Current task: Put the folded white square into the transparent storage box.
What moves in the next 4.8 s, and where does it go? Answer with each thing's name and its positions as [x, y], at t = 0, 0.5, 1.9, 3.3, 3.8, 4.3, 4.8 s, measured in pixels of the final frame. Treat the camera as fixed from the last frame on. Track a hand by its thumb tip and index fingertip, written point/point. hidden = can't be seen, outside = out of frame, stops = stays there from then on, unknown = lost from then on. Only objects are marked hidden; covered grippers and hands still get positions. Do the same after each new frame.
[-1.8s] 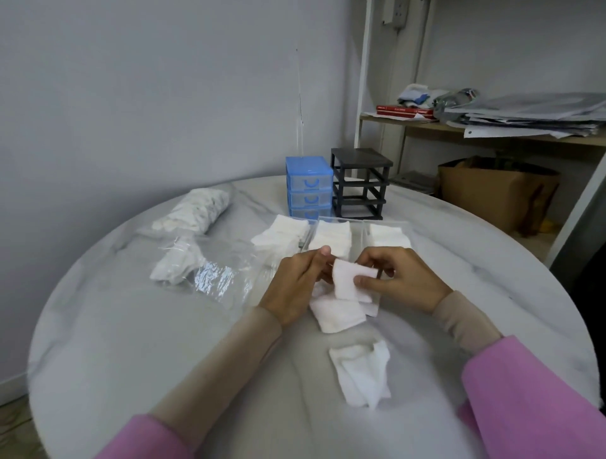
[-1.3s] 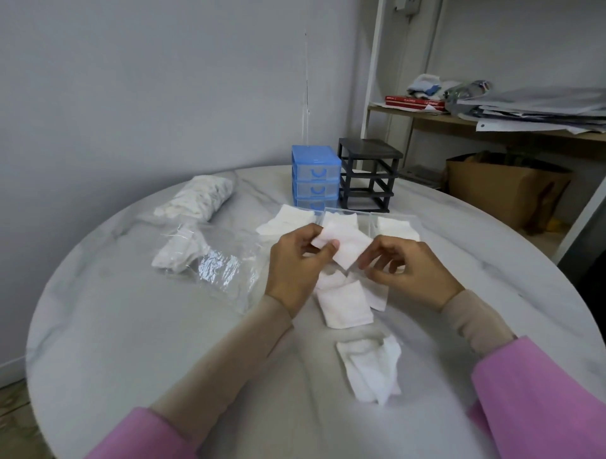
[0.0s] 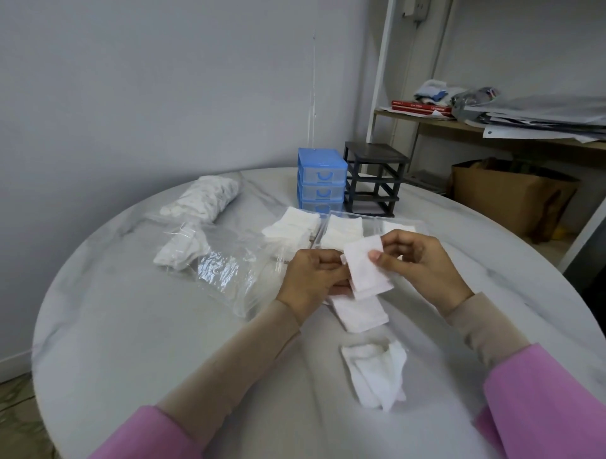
folded white cotton square: [358, 280] [365, 267] [334, 247] [357, 266] stops
folded white cotton square: [361, 312] [361, 312] [360, 313] [363, 265] [368, 264] [365, 265] [361, 264]
left hand: [355, 267]/[362, 263] [348, 249]/[362, 252] [326, 236]/[319, 246] [343, 244]/[354, 253] [355, 261]/[360, 260] [344, 236]/[359, 251] [348, 254]/[355, 251]
right hand: [367, 253]/[372, 252] [364, 257]/[374, 258] [352, 298]/[354, 291] [366, 260]/[372, 253] [366, 260]/[371, 254] [364, 264]/[373, 255] [362, 263]/[369, 240]

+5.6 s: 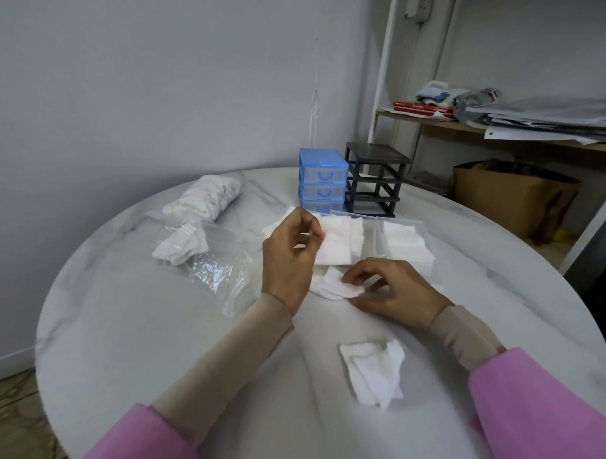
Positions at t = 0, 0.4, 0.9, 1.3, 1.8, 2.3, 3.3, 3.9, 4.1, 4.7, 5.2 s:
folded white cotton square: [332, 240] [331, 249] [348, 257] [354, 260] [363, 214] [348, 217] [342, 226] [342, 224] [342, 224] [342, 218] [341, 203]
folded white cotton square: [342, 284] [348, 289] [350, 296] [350, 296] [351, 295] [348, 281] [345, 274] [345, 273] [345, 274] [345, 273] [331, 268]
left hand: [320, 232]/[318, 233] [317, 237]/[325, 230] [337, 259]/[339, 243] [343, 261]/[343, 250] [348, 294]/[353, 275] [339, 276]/[346, 264] [337, 264]/[340, 262] [337, 262]/[339, 261] [337, 263]/[339, 262] [336, 265]/[338, 263] [318, 262]/[322, 259]
right hand: [351, 296]/[343, 282] [361, 290]/[354, 290] [361, 264]/[359, 254] [365, 259]/[367, 256] [377, 210]/[383, 204] [362, 211]/[362, 209] [337, 227]/[335, 221] [344, 227]/[336, 216] [352, 219]/[338, 215] [351, 222]/[343, 212] [363, 221]/[346, 208]

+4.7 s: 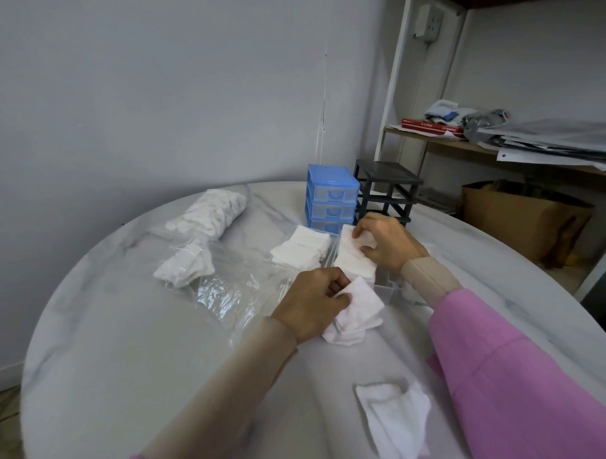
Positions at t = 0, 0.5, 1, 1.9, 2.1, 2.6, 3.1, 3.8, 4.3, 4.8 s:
folded white cotton square: [352, 239] [353, 225] [351, 262] [346, 267] hidden hidden hidden hidden hidden hidden
folded white cotton square: [359, 303] [344, 296] [345, 301] [347, 298] [347, 290] [333, 262] [337, 275] [354, 289] [356, 291] [362, 285]
folded white cotton square: hidden [359, 322] [359, 322] [359, 322] [359, 322] [355, 322] [368, 296] [365, 273] [365, 274] [363, 281]
left hand: [349, 292]/[352, 291] [329, 287]/[333, 286] [332, 290]/[336, 288] [334, 291]/[338, 288] [334, 284]/[337, 281] [318, 262]/[320, 251] [325, 275]/[335, 254] [349, 284]/[357, 273] [356, 282]/[374, 272] [346, 267]/[367, 272]
right hand: [362, 244]/[353, 233] [376, 244]/[359, 230] [374, 275]/[360, 264] [355, 268]/[338, 257] [361, 257]/[343, 249] [367, 333]/[350, 311] [373, 294]/[374, 291] [383, 280]/[382, 283] [377, 286]/[378, 283] [364, 295]/[361, 289]

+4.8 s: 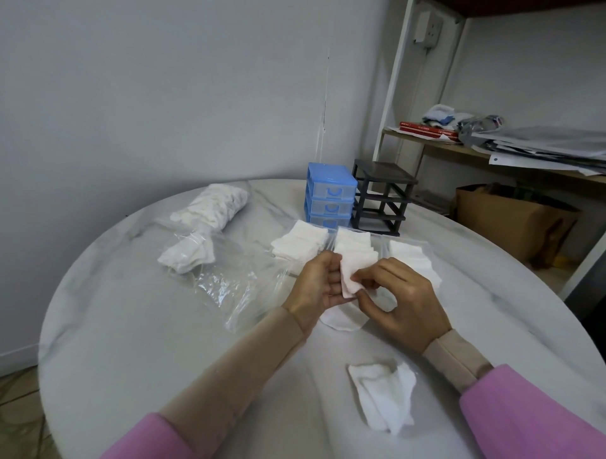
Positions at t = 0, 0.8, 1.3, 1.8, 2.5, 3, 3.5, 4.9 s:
folded white cotton square: [357, 274] [336, 263] [344, 264] [357, 282] [355, 282] [351, 286] [351, 289] [352, 298]
folded white cotton square: [344, 318] [346, 303] [359, 292] [366, 279] [364, 285] hidden hidden hidden
crumpled white cotton square: [383, 396] [383, 396] [383, 396] [383, 396] [383, 396] [383, 396] [375, 393] [389, 294]
left hand: [342, 258]/[362, 263] [333, 249]/[343, 249] [341, 262]/[346, 257] [347, 263]/[363, 264] [353, 270]/[360, 264] [350, 274]/[352, 267] [351, 275]/[353, 267] [349, 275]/[357, 275]
right hand: [358, 284]/[356, 279] [353, 303]/[353, 302] [358, 292]/[364, 287] [364, 277]/[379, 283] [361, 282]/[378, 281] [383, 386]/[350, 349] [384, 396]/[350, 380] [377, 293]/[374, 284]

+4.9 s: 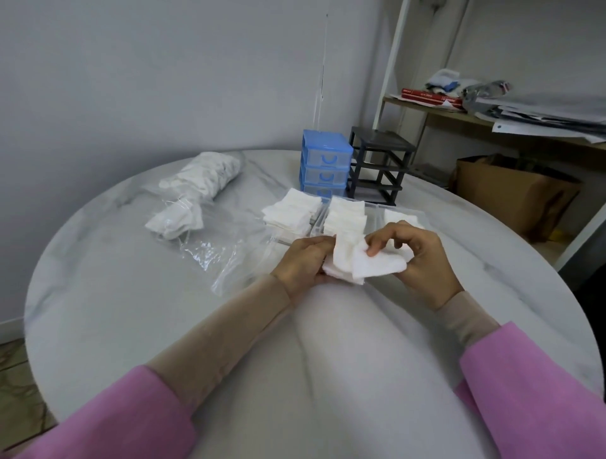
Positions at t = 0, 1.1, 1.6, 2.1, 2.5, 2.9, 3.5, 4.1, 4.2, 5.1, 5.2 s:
folded white cotton square: [343, 265] [347, 248] [346, 242] [356, 246] [354, 244] [357, 247] [413, 199] [402, 216] stops
crumpled white cotton square: [379, 257] [402, 225] [401, 229] [401, 230] [399, 232] [405, 226] [459, 183] [426, 194] [426, 195] [392, 205] [404, 194]
left hand: [340, 241]/[349, 243] [342, 236]/[350, 231] [342, 233]/[347, 226] [348, 236]/[351, 229] [347, 235]/[351, 229] [350, 241]/[347, 230] [355, 213]/[369, 206] [364, 212]/[374, 197] [365, 213]/[374, 197] [376, 215]/[368, 204] [377, 211]/[369, 200]
right hand: [367, 257]/[363, 248] [389, 235]/[382, 238] [359, 250]/[376, 243] [355, 252]/[371, 244] [356, 247]/[361, 238] [364, 247]/[379, 241] [421, 193]/[431, 185] [407, 206]/[415, 195] [409, 205]/[421, 195] [372, 213]/[383, 212] [377, 204]/[392, 204]

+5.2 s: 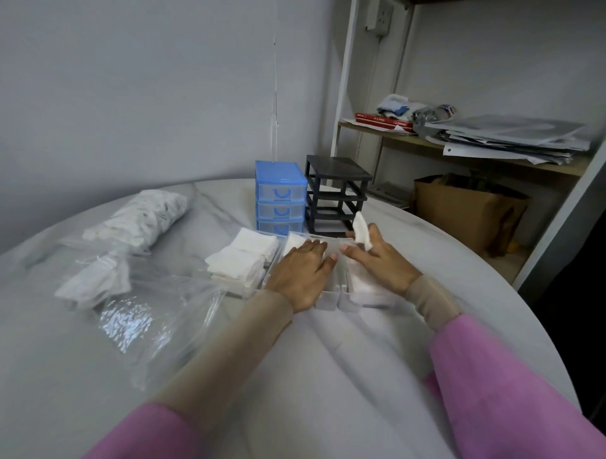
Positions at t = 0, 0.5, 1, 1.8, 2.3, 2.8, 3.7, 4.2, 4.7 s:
crumpled white cotton square: [362, 231] [390, 239] [371, 256] [376, 269] [375, 275] [375, 285] [367, 289] stops
clear plastic bag with a few cotton squares: [127, 306] [127, 306] [127, 306] [127, 306] [127, 306] [127, 306] [127, 306] [141, 299] [175, 294]
left hand: [336, 250]/[327, 235] [332, 241]/[343, 239] [362, 243]/[361, 245] [357, 263]/[369, 264] [346, 275]/[359, 270] [353, 273]/[358, 262] [118, 253]/[111, 233] [98, 275]/[101, 278] [127, 275]/[115, 254]
right hand: [335, 242]/[352, 239] [383, 224]/[374, 241] [361, 251]/[361, 247] [375, 267]/[384, 249] [379, 269]/[390, 257] [381, 275]/[374, 271] [212, 321]/[203, 316] [176, 312]/[184, 297] [189, 310]/[190, 280]

